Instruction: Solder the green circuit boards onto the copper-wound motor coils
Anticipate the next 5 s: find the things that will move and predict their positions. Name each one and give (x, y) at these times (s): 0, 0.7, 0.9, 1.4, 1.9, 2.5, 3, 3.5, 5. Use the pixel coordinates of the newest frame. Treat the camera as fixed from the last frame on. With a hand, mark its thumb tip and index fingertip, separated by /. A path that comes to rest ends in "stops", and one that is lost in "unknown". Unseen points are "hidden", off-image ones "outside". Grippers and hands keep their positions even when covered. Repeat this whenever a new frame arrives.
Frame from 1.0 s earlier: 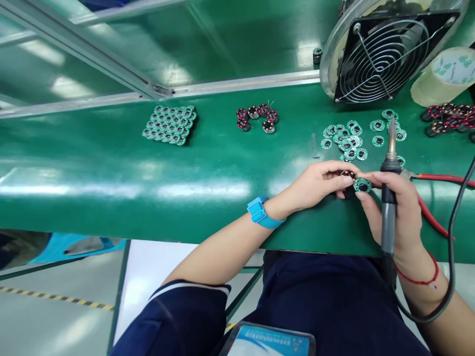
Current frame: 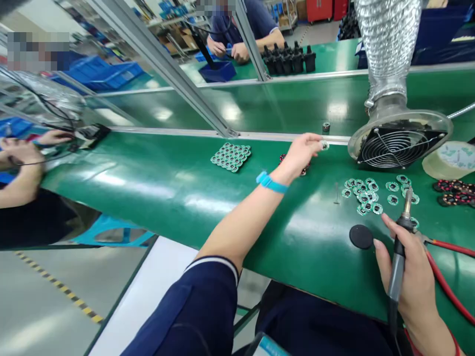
soldering iron: (399, 252) (402, 254) (399, 255) (392, 246) (397, 256) (389, 249) (379, 243) (403, 247) (390, 244)
motor coil with attached green board: (324, 145) (315, 124) stops
copper-wound motor coil: (303, 172) (303, 172) (300, 174) (367, 226) (376, 235) (373, 238) (364, 233) (365, 234) (359, 233)
round green circuit board: (347, 193) (347, 193) (347, 193) (347, 193) (347, 193) (347, 193) (348, 192) (356, 202) (366, 235)
left hand: (324, 149)/(326, 145) (301, 147)/(299, 148) (300, 179)/(301, 174) (368, 233)/(359, 228) (382, 237)/(367, 235) (372, 235)/(359, 241) (345, 195)/(342, 192) (357, 203)/(358, 201) (353, 231)/(360, 228)
right hand: (373, 246)/(387, 222) (378, 247)/(389, 224) (377, 250)/(386, 227) (364, 246)/(378, 226) (374, 247)/(385, 226) (366, 248)/(373, 227) (364, 241)/(365, 223) (380, 242)/(387, 222) (367, 246)/(377, 217)

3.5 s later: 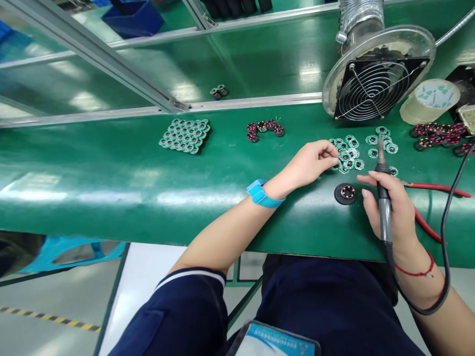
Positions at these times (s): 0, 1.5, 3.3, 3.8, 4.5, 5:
soldering iron: (384, 196) (372, 196) hidden (384, 208) (364, 194) (366, 195)
round green circuit board: (335, 162) (349, 192) stops
left hand: (337, 163)/(338, 160) (336, 191)/(342, 188) (339, 188)/(340, 192) (339, 188)/(340, 192) (337, 188)/(339, 193) (343, 195)/(345, 199)
right hand: (362, 196)/(367, 174) (350, 203)/(358, 172) unknown

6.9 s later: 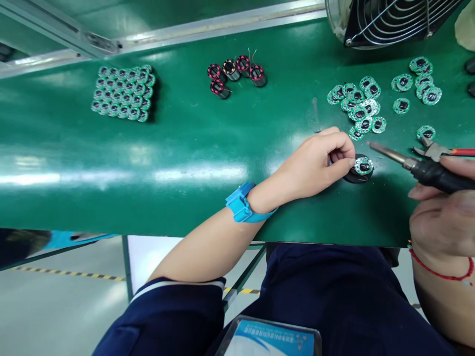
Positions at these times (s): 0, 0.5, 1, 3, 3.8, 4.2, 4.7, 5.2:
soldering iron: (434, 175) (421, 186) (439, 153) (394, 187) (382, 176) (399, 186) (423, 186) (427, 188)
left hand: (348, 162)/(349, 167) (349, 161)/(349, 167) (349, 161)/(350, 167) (364, 177)/(355, 177) (351, 171)/(351, 174) (358, 172)/(355, 175) (343, 165)/(348, 173) (344, 165)/(346, 175)
right hand: (430, 202)/(438, 158) (460, 200)/(431, 163) (408, 178)/(449, 137) (362, 192)/(363, 154) (359, 179)/(357, 152) (373, 186)/(374, 159) (389, 181)/(402, 144) outside/(436, 173)

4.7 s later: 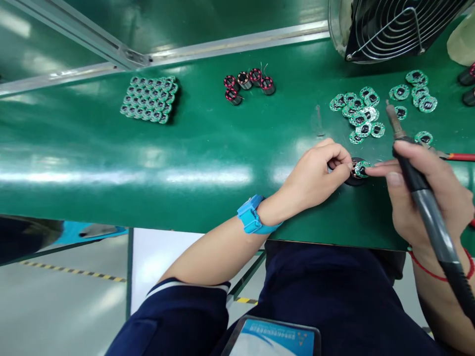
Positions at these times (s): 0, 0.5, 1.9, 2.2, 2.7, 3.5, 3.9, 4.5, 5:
soldering iron: (417, 183) (421, 186) (423, 157) (390, 172) (406, 180) (402, 188) (384, 187) (409, 179) (409, 181)
copper-wound motor coil: (355, 171) (353, 172) (352, 173) (350, 172) (359, 174) (369, 188) (359, 184) (301, 104) (297, 91)
round green circuit board: (362, 170) (359, 169) (359, 171) (357, 172) (375, 176) (379, 190) (361, 180) (303, 102) (297, 88)
left hand: (343, 167)/(348, 174) (344, 166)/(345, 175) (345, 166)/(346, 175) (347, 169)/(349, 175) (364, 180)/(372, 166) (368, 167)/(371, 158) (368, 176)/(377, 170) (312, 110)/(315, 106) (272, 93)/(273, 94)
right hand: (386, 180)/(395, 144) (474, 197)/(430, 173) (412, 181)/(442, 136) (359, 184)/(371, 145) (368, 184)/(383, 153) (366, 190)/(375, 167) (355, 188)/(358, 163) (374, 182)/(389, 148) (382, 180)/(391, 152)

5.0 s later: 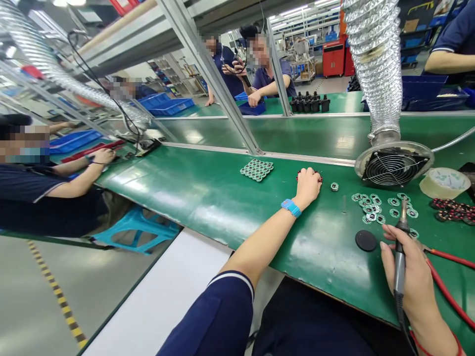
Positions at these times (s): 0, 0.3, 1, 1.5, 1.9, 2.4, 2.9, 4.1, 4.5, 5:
soldering iron: (400, 252) (391, 249) (392, 247) (388, 245) (395, 245) (464, 268) outside (439, 289) (438, 292) (445, 294)
red-handled cutting pliers: (434, 263) (434, 263) (434, 263) (434, 263) (434, 263) (431, 254) (426, 284) (414, 282) (412, 281) (418, 285)
copper-wound motor coil: (318, 179) (358, 215) (376, 233) (373, 235) (376, 235) (367, 240) (370, 252) (373, 257) (373, 257) (375, 265)
left hand: (321, 183)/(321, 183) (358, 223)/(356, 221) (383, 236)/(377, 232) (378, 231)/(367, 230) (361, 212)/(357, 212) (374, 235)/(377, 241) (380, 244)/(385, 260) (382, 253)/(385, 266) (382, 253)/(384, 268) (384, 263)/(392, 282)
right hand: (383, 248)/(387, 230) (371, 248)/(378, 228) (374, 248)/(381, 226) (373, 247)/(374, 226) (372, 245)/(380, 227) (423, 269)/(443, 243) (442, 276)/(454, 261) (409, 289)/(417, 271) (411, 290)/(415, 274) (418, 296)/(418, 272)

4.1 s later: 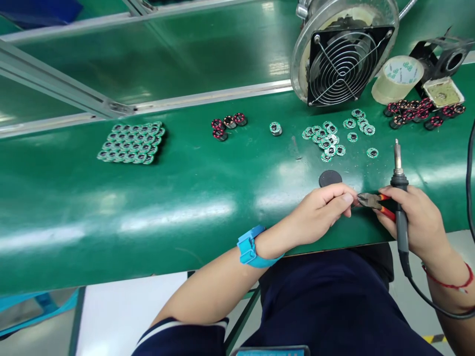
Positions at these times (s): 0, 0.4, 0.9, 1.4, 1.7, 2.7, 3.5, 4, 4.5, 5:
soldering iron: (400, 201) (399, 205) (406, 204) (405, 206) (403, 207) (412, 212) (409, 210) (420, 199) (353, 188) (350, 180)
red-handled cutting pliers: (379, 203) (377, 203) (382, 205) (381, 207) (381, 208) (388, 211) (387, 210) (403, 186) stops
copper-wound motor coil: (344, 207) (345, 206) (348, 214) (348, 214) (348, 215) (338, 206) (338, 206) (335, 195) (334, 186) (332, 177)
left hand: (353, 197)/(358, 208) (353, 197)/(358, 210) (358, 207)/(367, 221) (358, 208)/(354, 229) (358, 209)/(355, 229) (362, 213)/(364, 222) (362, 213)/(365, 221) (349, 198)/(350, 188) (345, 189)/(342, 179) (310, 157)/(312, 151)
right hand: (375, 211)/(380, 193) (377, 211)/(380, 197) (382, 213)/(383, 194) (383, 215)/(381, 197) (382, 216)/(381, 199) (390, 220)/(387, 202) (389, 218)/(384, 203) (396, 201)/(406, 174) (334, 196)/(334, 177) (334, 186)/(330, 171)

